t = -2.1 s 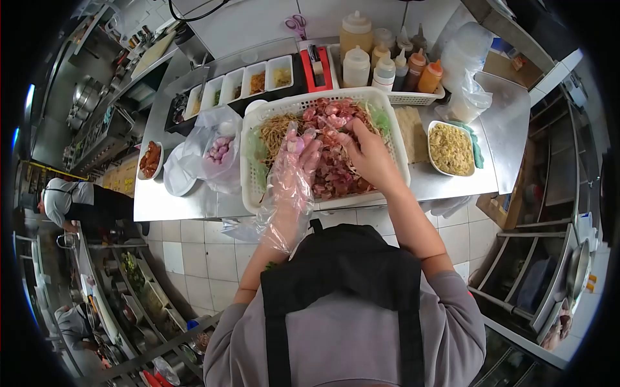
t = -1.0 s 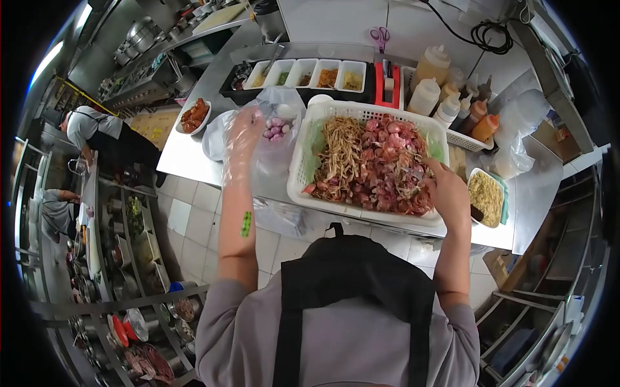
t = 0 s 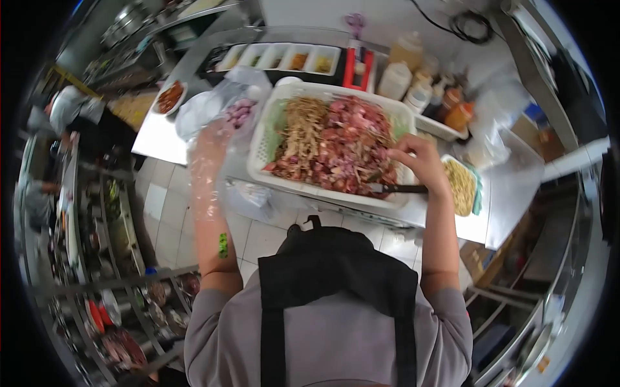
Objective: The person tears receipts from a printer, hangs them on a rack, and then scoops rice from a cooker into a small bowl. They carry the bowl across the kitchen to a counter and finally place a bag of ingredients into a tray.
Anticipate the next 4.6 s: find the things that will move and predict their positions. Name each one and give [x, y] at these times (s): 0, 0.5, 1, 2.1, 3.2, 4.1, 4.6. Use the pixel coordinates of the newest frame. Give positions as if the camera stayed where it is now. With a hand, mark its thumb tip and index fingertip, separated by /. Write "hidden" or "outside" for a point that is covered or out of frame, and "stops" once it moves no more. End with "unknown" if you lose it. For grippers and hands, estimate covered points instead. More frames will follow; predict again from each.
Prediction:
left hand: [230, 130]/[221, 123] [172, 166]/[183, 161] [137, 145]/[151, 124] [265, 126]/[297, 129] [288, 367]/[293, 358] [447, 351]/[456, 340] [473, 333]/[480, 323]
right hand: [391, 156]/[399, 156] [377, 161]/[374, 149] [177, 177]/[186, 172] [484, 117]/[495, 111] unknown

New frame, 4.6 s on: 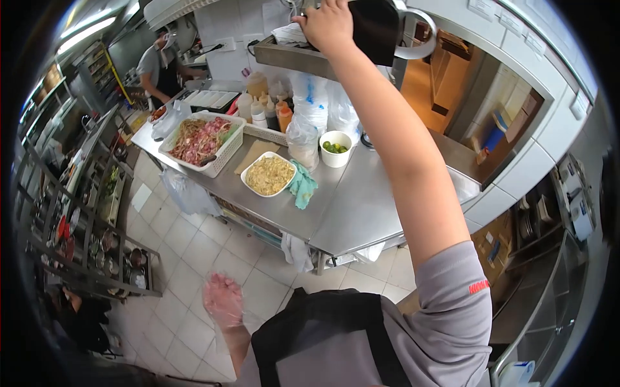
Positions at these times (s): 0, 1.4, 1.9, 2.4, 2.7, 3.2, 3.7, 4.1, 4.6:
left hand: [207, 284]/[213, 274] [210, 228]/[221, 219] [217, 200]/[231, 192] [204, 202]/[218, 195] [202, 211]/[216, 203] [191, 219]/[203, 209] [181, 231]/[192, 219] [174, 238]/[184, 225] [173, 236]/[184, 223]
right hand: [298, 19]/[318, 13] outside/[314, 1] [298, 4]/[302, 8] outside outside outside [302, 0]/outside outside outside

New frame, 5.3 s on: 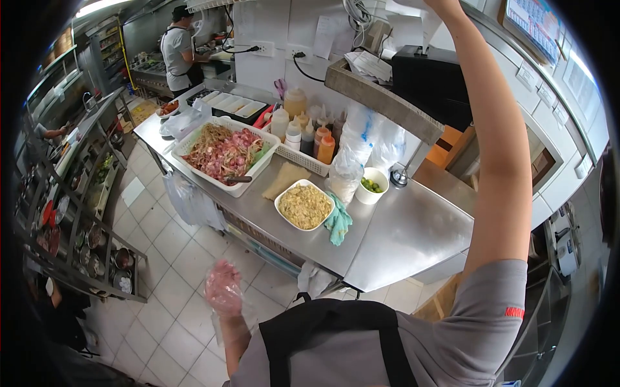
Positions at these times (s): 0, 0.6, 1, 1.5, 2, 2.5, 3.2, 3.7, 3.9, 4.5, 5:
long printed receipt strip: [407, 6] [470, 50] [495, 155] [440, 221] [404, 233] [399, 231] [399, 217] [401, 217] [403, 220] [395, 218] [399, 210]
torn printed receipt slips: hidden hidden hidden hidden hidden hidden [434, 247] [463, 207] [532, 162] [421, 220] [416, 225]
left hand: [208, 276]/[221, 261] [256, 254]/[277, 242] [374, 212]/[393, 197] [440, 194]/[442, 181] [418, 207]/[415, 205] [415, 216]/[410, 207] [415, 208]/[411, 206] [409, 211]/[410, 208] [406, 207]/[412, 207] [372, 208]/[388, 206] [378, 206]/[393, 210]
right hand: outside [537, 36]/[542, 31] [533, 142]/[539, 134] [448, 186]/[450, 176] [415, 202]/[414, 189] [430, 252]/[429, 237] [441, 246]/[441, 236] [469, 207]/[469, 203] [533, 168]/[534, 166] [425, 221]/[422, 219] [421, 225]/[422, 225]

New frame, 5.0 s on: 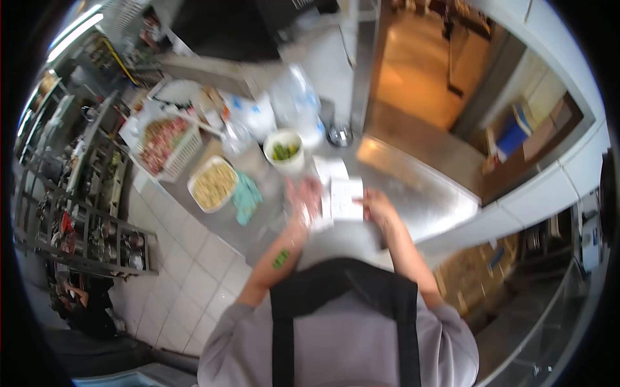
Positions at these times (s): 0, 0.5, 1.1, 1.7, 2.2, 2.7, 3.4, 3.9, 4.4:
long printed receipt strip: [327, 179] [324, 209] [325, 206] [328, 206] [326, 208] [328, 210] [330, 201] [322, 212] [286, 195]
torn printed receipt slips: [346, 199] [354, 203] [363, 198] [361, 205] [397, 183] hidden [565, 111] [318, 173] [348, 197]
left hand: [285, 179]/[307, 182] [304, 160]/[334, 160] [307, 160]/[338, 164] [319, 162]/[346, 162] [320, 163]/[347, 163] [317, 162]/[351, 163] [292, 163]/[318, 168] [263, 182]/[287, 175] [252, 179]/[285, 178]
right hand: [353, 200]/[356, 199] [362, 203]/[363, 197] [373, 193]/[375, 188] [369, 195]/[370, 189] [413, 175]/[409, 173] unknown

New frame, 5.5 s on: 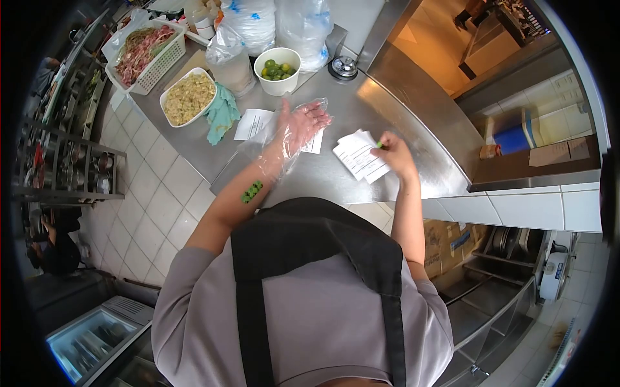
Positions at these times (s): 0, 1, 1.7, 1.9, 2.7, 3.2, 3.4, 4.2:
long printed receipt strip: [279, 132] [271, 133] [292, 134] [291, 131] [290, 132] [288, 134] [284, 134] [272, 124]
torn printed receipt slips: [363, 156] [309, 142] [405, 76] [393, 66] [394, 67] [405, 84] [352, 98] [316, 128]
small receipt stub: [347, 157] [288, 147] [397, 71] [385, 66] [383, 64] [391, 62] stops
left hand: [281, 99]/[320, 105] [232, 105]/[272, 106] [257, 97]/[295, 107] [255, 97]/[294, 105] [254, 98]/[294, 107] [246, 101]/[281, 102] [235, 108]/[264, 102] [229, 106]/[261, 108]
right hand: [373, 152]/[382, 149] [315, 137]/[314, 118] [411, 78]/[416, 78] [400, 69]/[405, 66] [399, 68]/[406, 61] [411, 85]/[422, 75] [361, 99]/[364, 78] [323, 130]/[331, 108]

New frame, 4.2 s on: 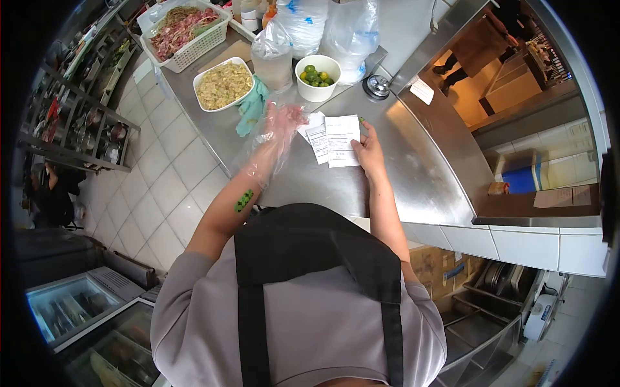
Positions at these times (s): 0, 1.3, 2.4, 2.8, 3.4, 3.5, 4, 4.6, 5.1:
long printed receipt strip: [305, 128] [339, 148] stops
left hand: [266, 102]/[296, 111] [307, 111]/[336, 131] stops

